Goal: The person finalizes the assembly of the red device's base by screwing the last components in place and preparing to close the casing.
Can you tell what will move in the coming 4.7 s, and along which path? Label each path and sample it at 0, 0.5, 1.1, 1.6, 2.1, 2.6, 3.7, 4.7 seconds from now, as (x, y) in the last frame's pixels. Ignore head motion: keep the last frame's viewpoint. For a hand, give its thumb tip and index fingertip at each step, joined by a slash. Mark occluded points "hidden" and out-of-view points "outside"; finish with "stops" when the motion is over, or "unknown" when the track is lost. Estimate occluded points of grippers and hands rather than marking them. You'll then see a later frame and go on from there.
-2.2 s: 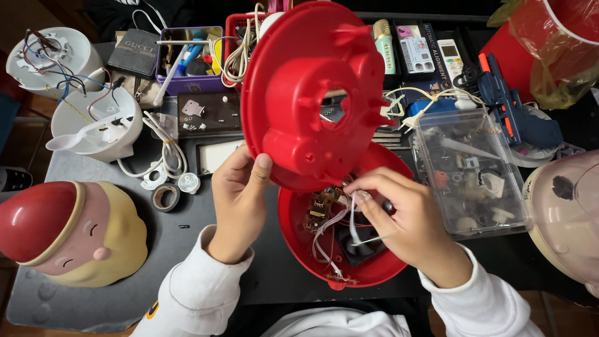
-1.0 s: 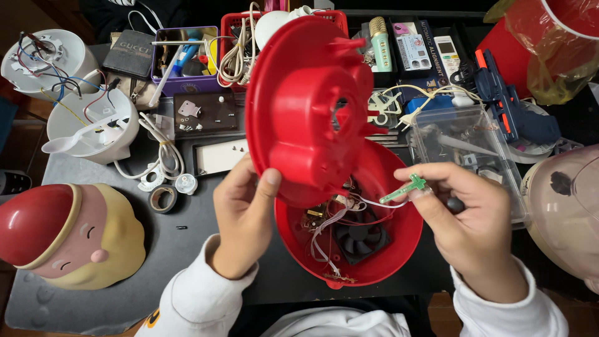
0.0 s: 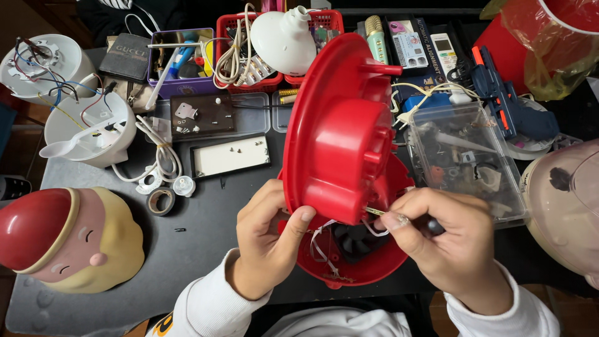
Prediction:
red plastic inner cover with round hole: (337, 131) (330, 132) (308, 136) (315, 149) (332, 161) (346, 173) (339, 169) (327, 168)
small narrow wired circuit board: (384, 214) (386, 222) (401, 219) (393, 217) (375, 220) (379, 235) (369, 232) (348, 227)
screwdriver with black and red handle: (434, 227) (443, 217) (453, 206) (457, 215) (460, 242) (441, 246) hidden hidden
left hand: (308, 207)/(310, 204) (299, 201)/(299, 209) (266, 177)/(275, 183) (273, 187)/(277, 196) (297, 208)/(298, 215) (315, 224)/(312, 227) (308, 213)/(305, 219) (326, 237)/(284, 167)
right hand: (389, 213)/(394, 228) (404, 202)/(402, 201) (409, 213)/(408, 205) (405, 220)/(407, 210) (389, 223)/(401, 222) (373, 240)/(388, 224) (369, 231)/(377, 229) (349, 227)/(361, 225)

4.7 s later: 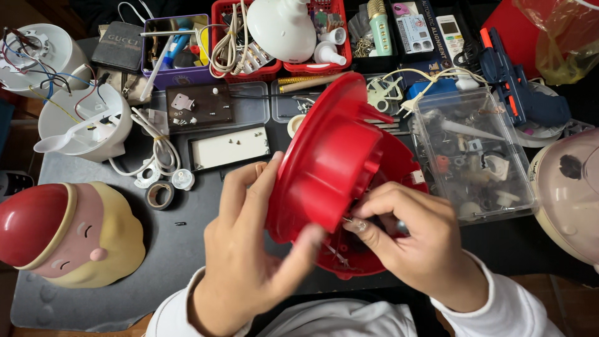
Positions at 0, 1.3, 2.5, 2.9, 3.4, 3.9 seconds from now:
red plastic inner cover with round hole: (326, 159) (311, 136) (322, 132) (318, 135) (312, 135) (311, 135)
small narrow wired circuit board: (349, 221) hidden hidden (293, 177) (291, 177) (291, 188)
screwdriver with black and red handle: hidden (429, 174) (414, 201) (414, 200) (408, 199) (406, 199)
left hand: (325, 232)/(280, 159) (286, 173)/(258, 133) (298, 179)/(273, 130) (224, 141)/(257, 124) (241, 165)/(214, 163) (289, 186)/(278, 177)
right hand: (350, 221)/(363, 218) (385, 163)/(393, 127) (315, 208)/(304, 186) (310, 203)/(298, 185) (310, 205)/(295, 185) (305, 211)/(296, 184)

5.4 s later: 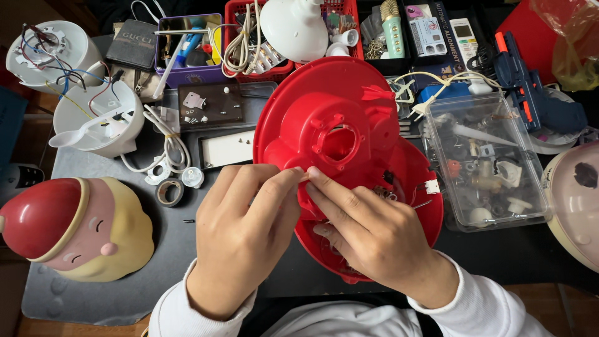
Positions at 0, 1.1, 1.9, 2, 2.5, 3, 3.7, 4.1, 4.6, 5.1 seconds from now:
small narrow wired circuit board: (304, 176) (302, 168) (311, 170) (310, 170) (312, 171) (314, 169) (315, 171) (316, 173) stops
screwdriver with black and red handle: (419, 206) (416, 204) (371, 221) (374, 219) (369, 222) (362, 221) hidden hidden hidden hidden
left hand: (287, 178)/(297, 172) (302, 164)/(295, 160) (303, 163)/(297, 160) (303, 164)/(297, 162) (304, 164)/(298, 164) (306, 164)/(299, 160) (309, 172)/(306, 165) stops
right hand: (316, 215)/(310, 185) (322, 208)/(314, 205) (331, 206)/(339, 164) (335, 201)/(343, 163) (334, 204)/(332, 171) (328, 196)/(317, 176) (337, 184)/(325, 176) (339, 181)/(326, 177) (333, 189)/(334, 187) (331, 191)/(330, 188)

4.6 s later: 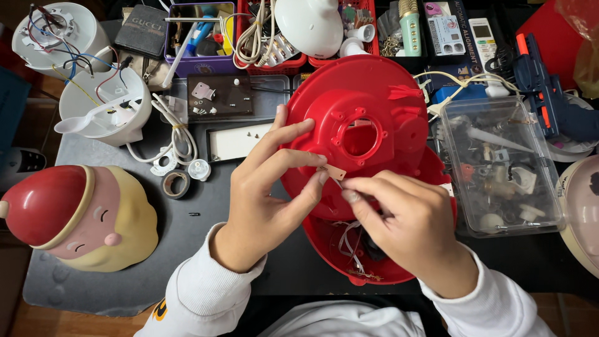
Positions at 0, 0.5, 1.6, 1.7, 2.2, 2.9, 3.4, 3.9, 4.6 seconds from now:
right hand: (347, 189)/(347, 187) (345, 190)/(344, 187) (349, 184)/(340, 170) stops

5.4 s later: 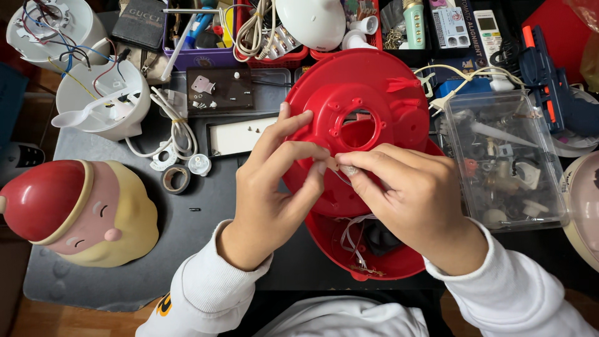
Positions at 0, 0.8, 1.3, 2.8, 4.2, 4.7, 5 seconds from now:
screwdriver with black and red handle: hidden (412, 185) (403, 182) (386, 185) hidden hidden hidden
left hand: (317, 162)/(326, 159) (324, 169)/(324, 148) (332, 172)/(326, 150) (333, 171)/(329, 168) (326, 170)/(324, 161) stops
right hand: (346, 164)/(343, 159) (358, 169)/(361, 171) (353, 172)/(354, 176) (347, 170)/(372, 190) (334, 162)/(339, 161) (332, 160)/(341, 169) (331, 162)/(341, 166)

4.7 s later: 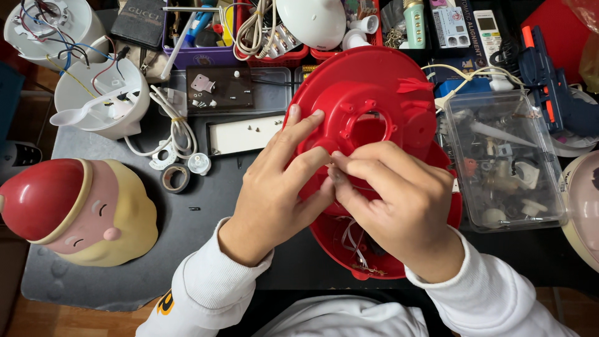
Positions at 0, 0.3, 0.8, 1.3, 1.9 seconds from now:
left hand: (329, 169)/(325, 158) (326, 168)/(325, 159) (330, 166)/(327, 159) (323, 169)/(327, 157) (316, 158)/(325, 155)
right hand: (333, 159)/(343, 168) (332, 161)/(342, 165) (341, 168)/(348, 160) (337, 161)/(349, 156) (336, 163)/(350, 164)

